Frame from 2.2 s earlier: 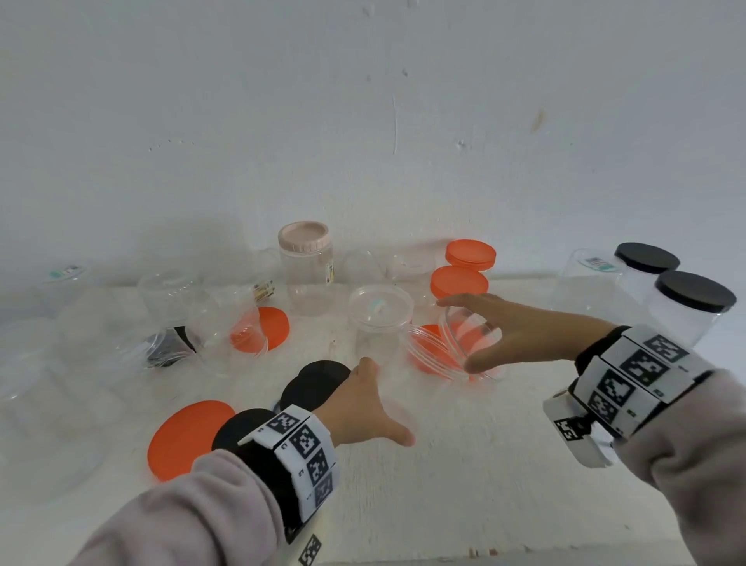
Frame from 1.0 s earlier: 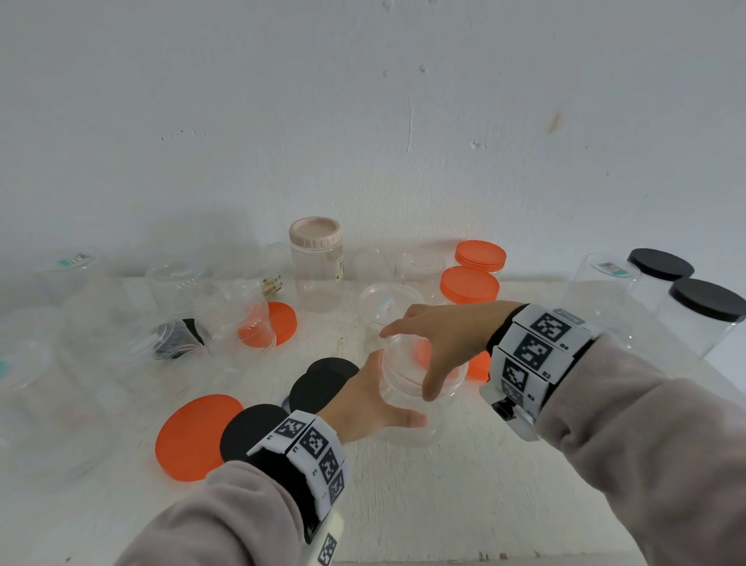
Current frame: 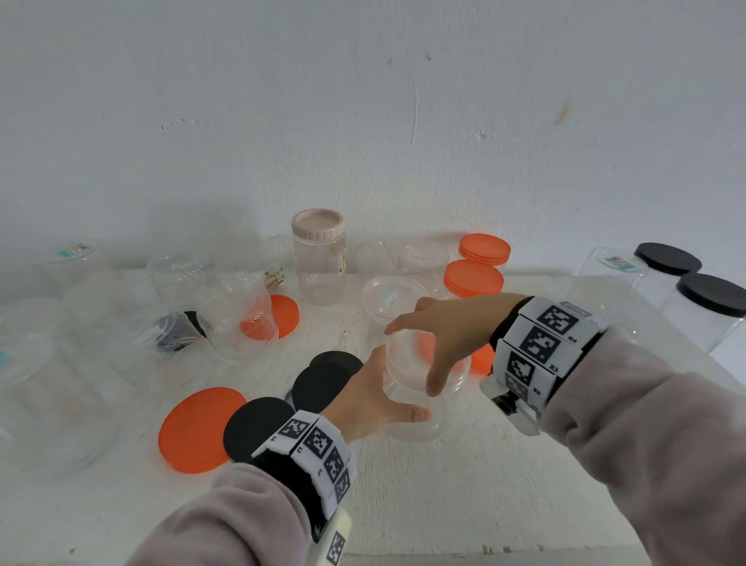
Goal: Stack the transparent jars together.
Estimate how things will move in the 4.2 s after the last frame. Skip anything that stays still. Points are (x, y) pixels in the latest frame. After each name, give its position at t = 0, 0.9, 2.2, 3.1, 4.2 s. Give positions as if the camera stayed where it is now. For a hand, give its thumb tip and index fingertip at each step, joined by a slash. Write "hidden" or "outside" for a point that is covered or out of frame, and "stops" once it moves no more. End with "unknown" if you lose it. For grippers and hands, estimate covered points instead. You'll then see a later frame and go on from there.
clear round lid: (425, 359) (426, 360) (425, 355) (422, 354) (296, 252)
clear plastic tub: (417, 404) (417, 404) (418, 403) (416, 402) (320, 286)
left hand: (434, 415)/(408, 344) (433, 413)/(412, 341) (435, 414)/(412, 345) (438, 410)/(413, 345) (335, 284)/(318, 277)
right hand: (425, 397)/(385, 330) (416, 398)/(386, 326) (404, 388)/(421, 328) (392, 382)/(409, 318) (399, 324)/(401, 290)

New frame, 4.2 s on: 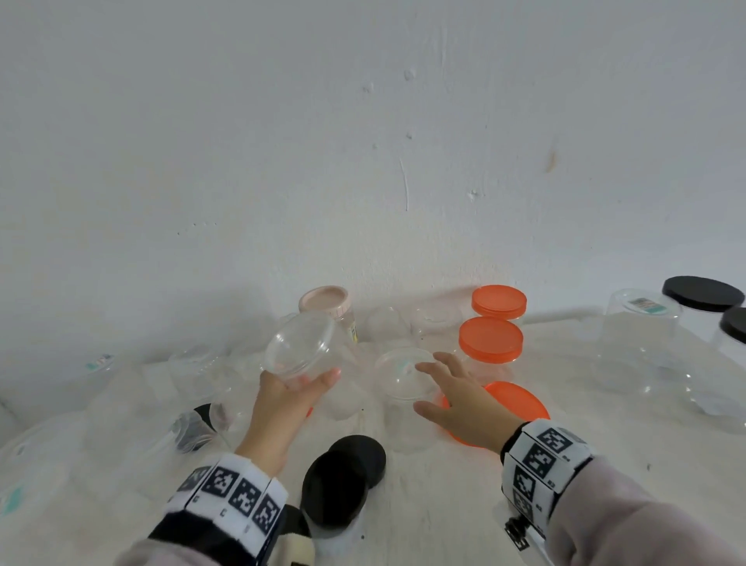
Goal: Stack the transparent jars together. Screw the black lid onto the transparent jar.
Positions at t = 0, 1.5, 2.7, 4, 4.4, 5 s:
clear round lid: (298, 344) (331, 362) stops
clear plastic tub: (325, 376) (336, 395) stops
transparent screw-top jar: (386, 327) (386, 327) (404, 317) (444, 385) (466, 436) (452, 456)
black screw lid: (333, 489) (333, 489) (333, 489) (344, 443) (353, 413) (390, 397)
left hand: (339, 373)/(324, 365) (352, 371)/(299, 345) (347, 410)/(303, 383) (375, 466)/(327, 405) (387, 427)/(350, 398) (429, 411)/(391, 388)
right hand: (413, 404)/(412, 364) (389, 347)/(387, 324) (406, 313)/(413, 300) (476, 397)/(452, 388) (488, 493)/(454, 426) (466, 527)/(451, 425)

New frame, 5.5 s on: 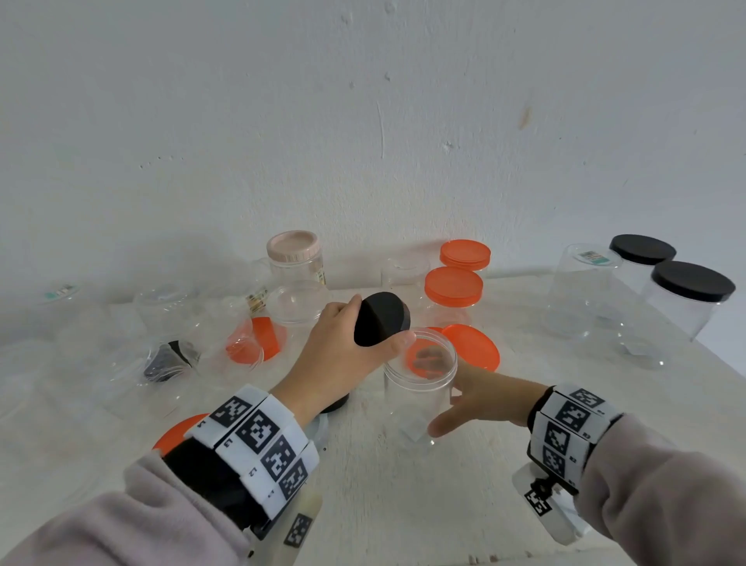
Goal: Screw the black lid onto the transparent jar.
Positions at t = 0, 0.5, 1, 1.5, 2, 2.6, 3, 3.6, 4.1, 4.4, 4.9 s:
transparent screw-top jar: (420, 390) (417, 408) (416, 410) (415, 412) (409, 401) stops
black screw lid: (381, 320) (423, 338) (426, 343) (425, 349) (413, 350) (404, 353) stops
left hand: (413, 331)/(379, 313) (448, 360)/(409, 297) (451, 367)/(412, 302) (450, 376)/(415, 307) (433, 410)/(395, 325) (433, 410)/(405, 338) stops
right hand: (424, 433)/(411, 351) (412, 410)/(410, 333) (405, 405)/(417, 333) (401, 402)/(418, 337) (408, 371)/(415, 296) (388, 384)/(377, 323) (388, 386)/(388, 329) (371, 377)/(414, 339) (368, 378)/(410, 339) (393, 393)/(393, 339) (390, 388)/(383, 326)

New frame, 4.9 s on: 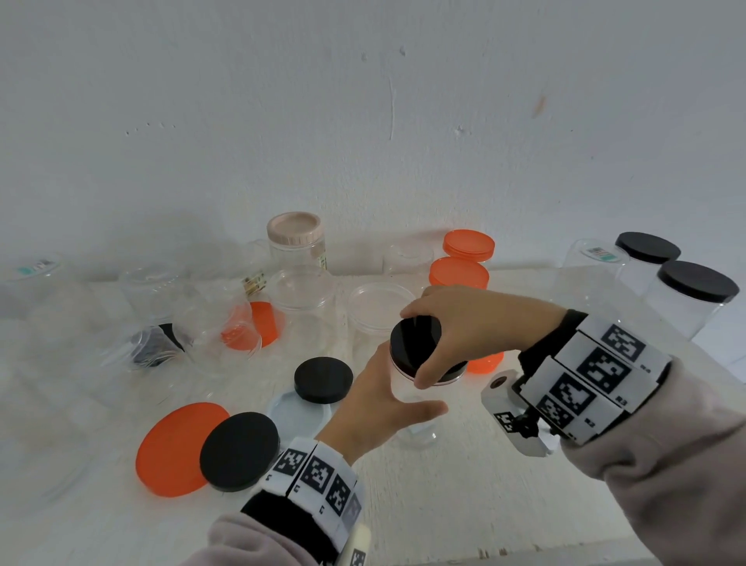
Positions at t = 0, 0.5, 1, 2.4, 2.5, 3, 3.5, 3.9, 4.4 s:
right hand: (408, 382)/(396, 316) (421, 388)/(394, 318) (426, 391)/(398, 320) (392, 381)/(420, 334) (408, 392)/(400, 329) (407, 387)/(399, 325) (418, 392)/(378, 332) (406, 386)/(384, 327) (408, 388)/(383, 325)

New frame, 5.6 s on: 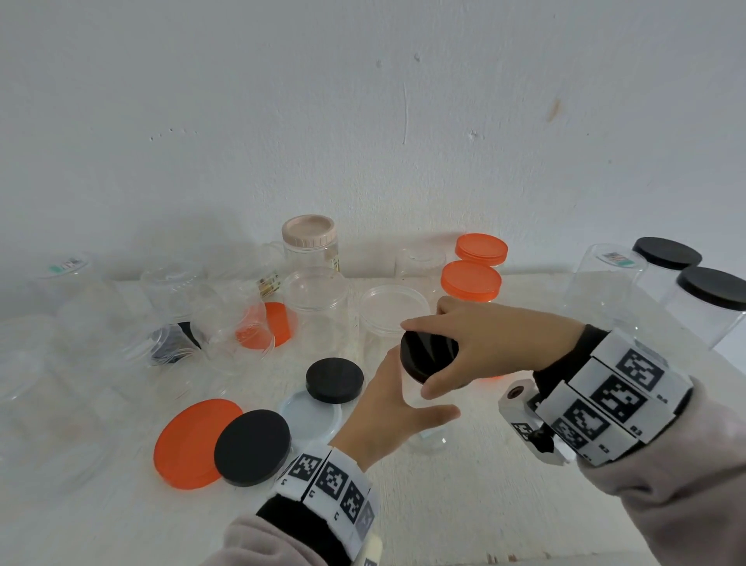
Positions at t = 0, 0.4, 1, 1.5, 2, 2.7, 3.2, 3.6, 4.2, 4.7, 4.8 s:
transparent screw-top jar: (431, 403) (432, 403) (432, 402) (433, 406) (442, 412) (544, 364) (650, 342) (651, 346) hidden hidden hidden
black screw lid: (435, 356) (436, 355) (435, 352) (437, 354) (447, 356) (588, 322) (680, 288) (686, 288) (701, 300) stops
transparent screw-top jar with label: (603, 288) (603, 288) (603, 288) (603, 288) (603, 288) (603, 288) (603, 288) (603, 288) (591, 286) (578, 287) (569, 281)
black screw lid: (252, 447) (252, 447) (252, 447) (252, 447) (252, 447) (281, 444) (283, 436) (285, 430) (285, 423) stops
left hand: (457, 407)/(424, 343) (459, 407)/(425, 339) (458, 407)/(426, 337) (458, 408)/(429, 338) (374, 417)/(363, 371) (304, 440)/(287, 395) (305, 439)/(290, 392) (305, 440)/(290, 394) (312, 433)/(272, 372) (307, 430)/(275, 370) (303, 433)/(274, 373)
right hand: (415, 390)/(395, 322) (411, 384)/(406, 326) (408, 379)/(411, 330) (404, 370)/(414, 312) (401, 373)/(424, 311) (533, 333)/(555, 293) (630, 295)/(662, 284) (640, 292)/(663, 273) (590, 269)/(611, 257) (563, 275)/(589, 245) (552, 272)/(584, 234)

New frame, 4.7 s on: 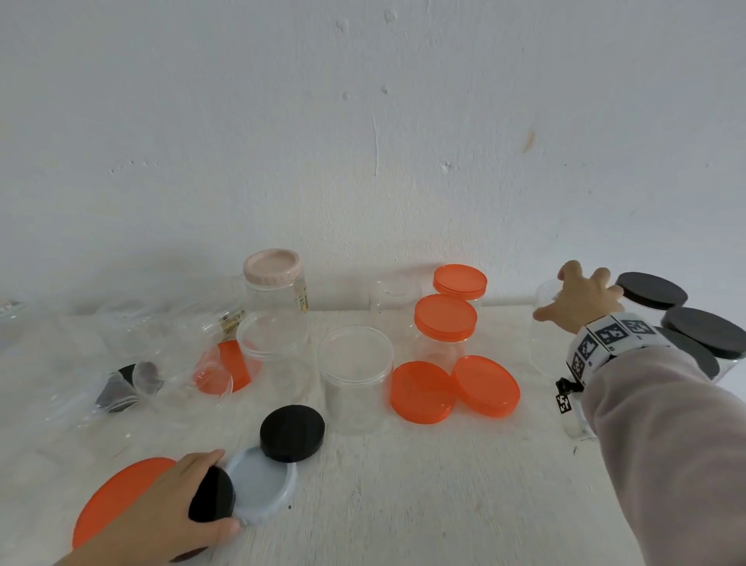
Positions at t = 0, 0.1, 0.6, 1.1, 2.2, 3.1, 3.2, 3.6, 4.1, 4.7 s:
transparent screw-top jar with label: (556, 328) (546, 322) (499, 309) (435, 323) (375, 442) (371, 476) (370, 476) (359, 482) (356, 474) (357, 474)
black screw lid: (203, 504) (201, 504) (188, 484) (198, 483) (254, 505) (356, 469) (355, 470) (317, 484) (269, 476) (253, 479)
left hand: (251, 498)/(224, 424) (247, 501)/(223, 427) (249, 439)/(237, 436) (256, 397)/(262, 414) (360, 402)/(335, 342) (412, 440)/(380, 354) (413, 440)/(381, 354) (375, 456)/(340, 353) (385, 487)/(360, 393) (380, 485)/(358, 400)
right hand: (540, 315)/(567, 282) (528, 312)/(561, 272) (509, 305)/(545, 294) (486, 361)/(457, 366) (376, 527)/(381, 426) (349, 481)/(372, 390) (349, 480)/(372, 390) (365, 488)/(399, 371) (327, 457)/(322, 372) (353, 461)/(317, 384)

